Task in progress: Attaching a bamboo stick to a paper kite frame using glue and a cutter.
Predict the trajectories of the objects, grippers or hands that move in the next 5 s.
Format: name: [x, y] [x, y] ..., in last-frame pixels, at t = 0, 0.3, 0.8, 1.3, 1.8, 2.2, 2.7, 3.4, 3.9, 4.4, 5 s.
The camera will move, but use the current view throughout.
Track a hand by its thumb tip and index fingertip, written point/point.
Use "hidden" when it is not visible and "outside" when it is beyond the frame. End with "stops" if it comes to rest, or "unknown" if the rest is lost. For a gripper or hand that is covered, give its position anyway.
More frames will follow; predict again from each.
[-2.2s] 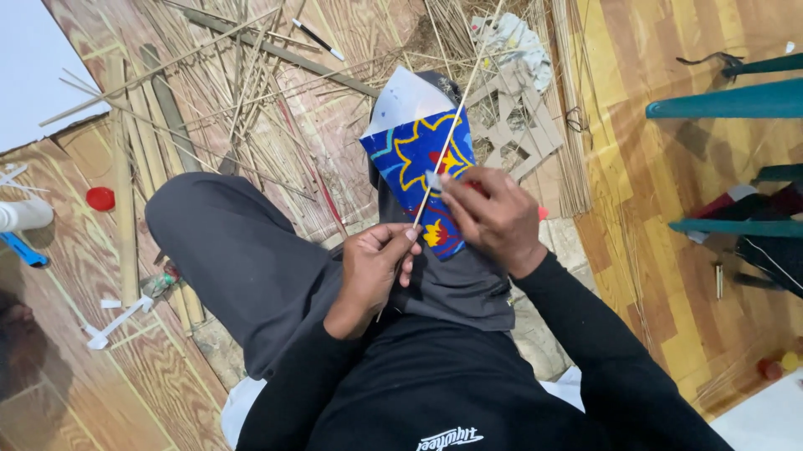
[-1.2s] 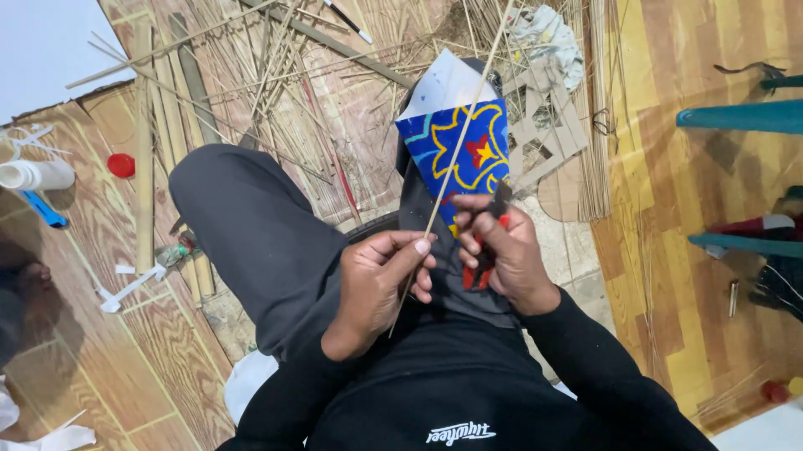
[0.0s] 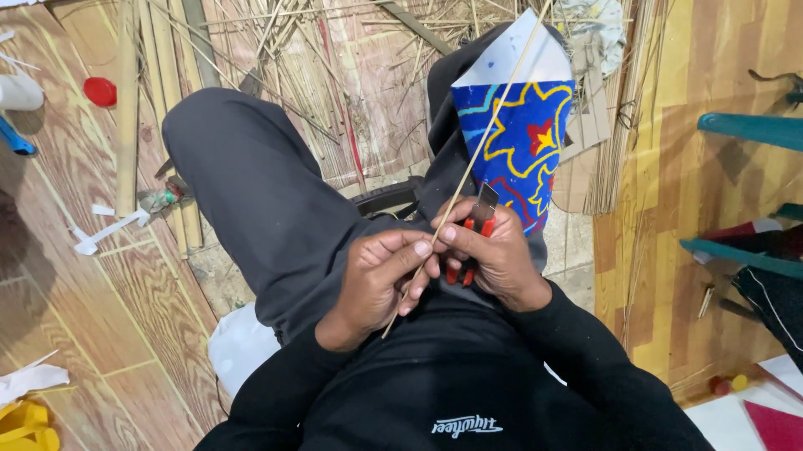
thin bamboo stick: [472, 165] [470, 168] [458, 167] [449, 156] [455, 124] [487, 82] [536, 58] [582, 67] [555, 107] [562, 28] outside
red utility cutter: [473, 233] [472, 235] [468, 231] [460, 234] [464, 192] [494, 156] [566, 99] [680, 33] outside [594, 69] [548, 95]
left hand: [422, 243]/[436, 239] [421, 244]/[435, 242] [418, 243]/[431, 239] [411, 243]/[421, 237] [399, 252]/[409, 246] [402, 249]/[413, 245] [401, 248]/[413, 246] [395, 247]/[407, 249] [375, 256]/[386, 257] [426, 183]/[439, 183] [439, 165]/[451, 166]
right hand: [444, 230]/[449, 227] [440, 232]/[449, 228] [444, 212]/[447, 213] [431, 214]/[432, 211] [437, 170]/[440, 168] [475, 128]/[470, 128] [555, 57]/[542, 53] outside outside [583, 14]/[576, 15] [537, 42]/[533, 42]

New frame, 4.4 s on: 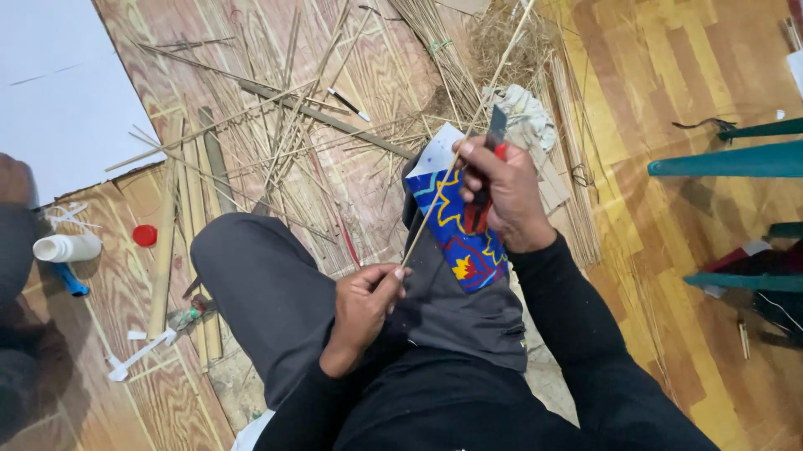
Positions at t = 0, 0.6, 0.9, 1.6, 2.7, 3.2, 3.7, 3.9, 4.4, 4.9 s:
thin bamboo stick: [459, 153] [449, 132] [437, 155] [447, 143] [483, 156] [480, 162] [475, 170] stops
red utility cutter: [487, 173] [460, 194] [445, 232] [457, 217] [479, 241] [485, 243] [481, 244] [490, 240] [481, 245] [480, 243]
left hand: [397, 274]/[408, 272] [401, 258]/[411, 256] [401, 254]/[414, 256] [408, 253]/[411, 243] [438, 260]/[442, 253] [438, 247]/[446, 246] stops
right hand: [466, 144]/[464, 145] [440, 165]/[439, 165] [422, 213]/[422, 213] [430, 195]/[433, 194] [454, 215]/[461, 215] [461, 239]/[471, 209] [455, 250]/[452, 238] [461, 236]/[459, 227] [455, 246]/[452, 239] [452, 243]/[451, 236]

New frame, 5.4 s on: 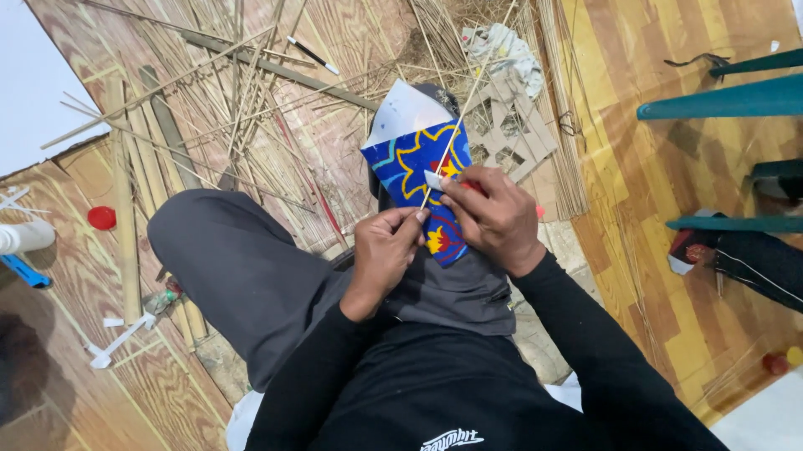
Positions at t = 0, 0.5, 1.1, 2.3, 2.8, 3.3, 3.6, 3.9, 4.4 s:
thin bamboo stick: [459, 125] [455, 135] [459, 127] [457, 123] [437, 176] [453, 128] [452, 129] [453, 133] [451, 136]
red utility cutter: [476, 192] [466, 203] [466, 203] [467, 200] [487, 174] [468, 205] [466, 205] [466, 204] [480, 187]
left hand: [417, 215]/[426, 213] [411, 225]/[420, 225] [415, 216]/[424, 214] [416, 210]/[426, 210] [395, 264]/[403, 262] [408, 214]/[421, 216] stops
right hand: [446, 191]/[445, 186] [435, 204]/[430, 199] [437, 205]/[430, 196] [436, 199]/[430, 192] [453, 168]/[451, 160] [438, 208]/[435, 201] [438, 206]/[435, 199] [436, 208]/[432, 202] [447, 186]/[446, 180]

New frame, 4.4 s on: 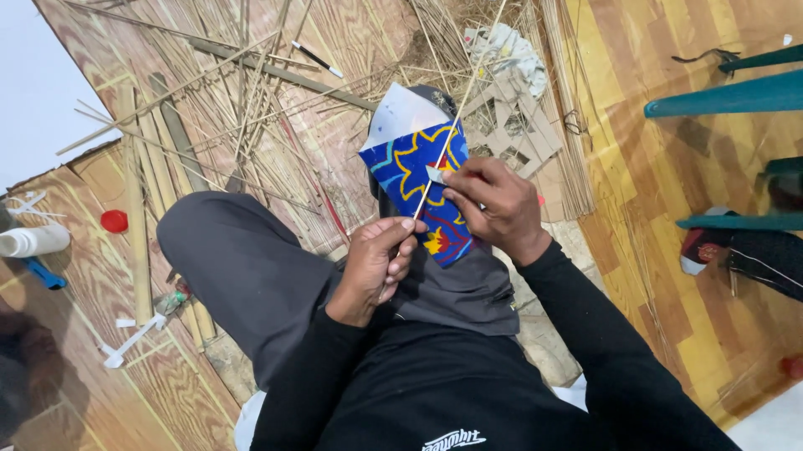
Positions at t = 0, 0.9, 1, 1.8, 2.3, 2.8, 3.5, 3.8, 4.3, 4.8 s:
thin bamboo stick: [450, 135] [449, 138] [450, 138] [443, 148] [429, 181] [433, 180] [446, 150] [443, 164] [444, 145] [398, 113]
red utility cutter: [479, 187] [472, 202] [478, 193] [470, 193] [499, 142] [471, 205] [477, 187] [488, 172] [468, 207] [463, 244]
left hand: [409, 221]/[421, 222] [405, 224]/[419, 227] [405, 223]/[419, 226] [397, 234]/[411, 238] [380, 263]/[395, 266] [390, 266]/[403, 267] [409, 237]/[418, 236] [407, 248]/[415, 247] [413, 235]/[422, 232] [379, 206]/[391, 200]
right hand: [447, 186]/[446, 180] [440, 203]/[436, 197] [445, 193]/[442, 186] [438, 197]/[437, 192] [466, 134]/[468, 128] [439, 212]/[440, 204] [446, 189]/[443, 179] [456, 170]/[456, 163] [441, 213]/[433, 203] [418, 250]/[428, 210]

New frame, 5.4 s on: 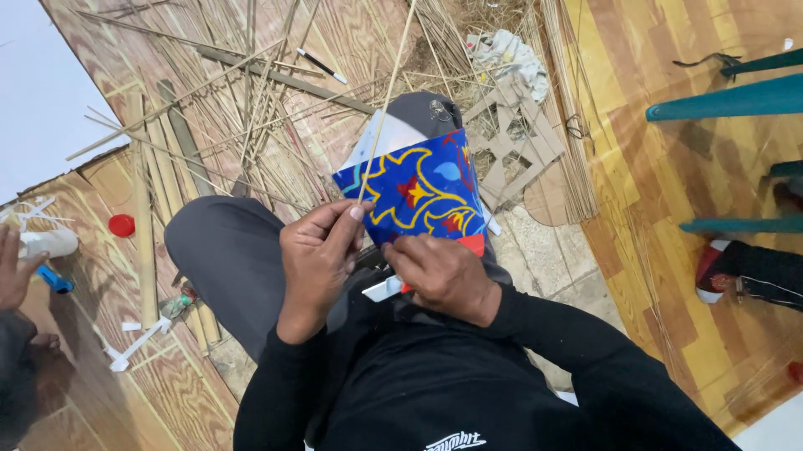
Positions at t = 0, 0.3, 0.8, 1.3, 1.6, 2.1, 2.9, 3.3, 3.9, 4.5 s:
thin bamboo stick: [381, 120] [348, 115] [388, 125] [427, 123] [460, 110] [453, 116] [439, 159] [426, 186] [422, 199] [409, 226]
red utility cutter: [420, 274] [404, 268] [493, 143] [482, 124] [475, 196] [467, 196] [470, 192] [470, 189] [479, 171] [480, 166]
blue floral fabric piece: [417, 185] [429, 189] [425, 204] [410, 187] [413, 174] stops
left hand: [356, 209]/[371, 204] [327, 205]/[338, 200] [358, 216]/[370, 212] [397, 214]/[407, 214] [421, 197]/[431, 199] [415, 203]/[427, 205] [399, 245]/[409, 245] [384, 270]/[394, 270] [378, 284]/[388, 282] [334, 365]/[346, 368]
right hand: [396, 259]/[383, 253] [369, 285]/[369, 257] [461, 152]/[464, 133] [449, 118]/[470, 97] [443, 202]/[436, 185] [441, 199]/[433, 188] [442, 191]/[436, 179] [442, 189]/[438, 176] [445, 167]/[442, 152] [454, 164]/[451, 147]

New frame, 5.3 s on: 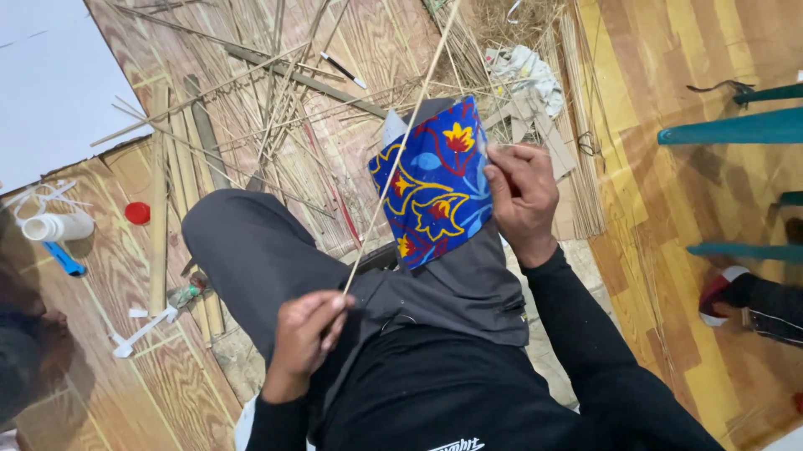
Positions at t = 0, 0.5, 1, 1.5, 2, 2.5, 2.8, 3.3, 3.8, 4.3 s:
thin bamboo stick: [391, 175] [468, 125] [462, 135] [432, 195] [414, 228] [427, 206] [461, 139] [474, 148] [478, 149] [475, 141]
red utility cutter: [508, 172] [479, 194] [481, 188] [485, 184] [489, 177] [488, 184] [502, 200] [508, 208] [505, 210] [487, 211]
left hand: [337, 301]/[352, 301] [427, 203]/[439, 205] [421, 211]/[433, 213] [382, 274]/[393, 279] [338, 346]/[350, 355] [375, 286]/[387, 289] [422, 224]/[430, 223] [437, 216]/[436, 206] [440, 220]/[443, 200] [440, 216]/[443, 202]
right hand: [486, 168]/[489, 151] [449, 198]/[445, 188] [453, 189]/[451, 178] [456, 180]/[453, 167] [463, 176]/[462, 158] [456, 181]/[454, 166] [481, 189]/[481, 170] [486, 200]/[488, 182] [483, 204]/[485, 185] [459, 214]/[456, 202]

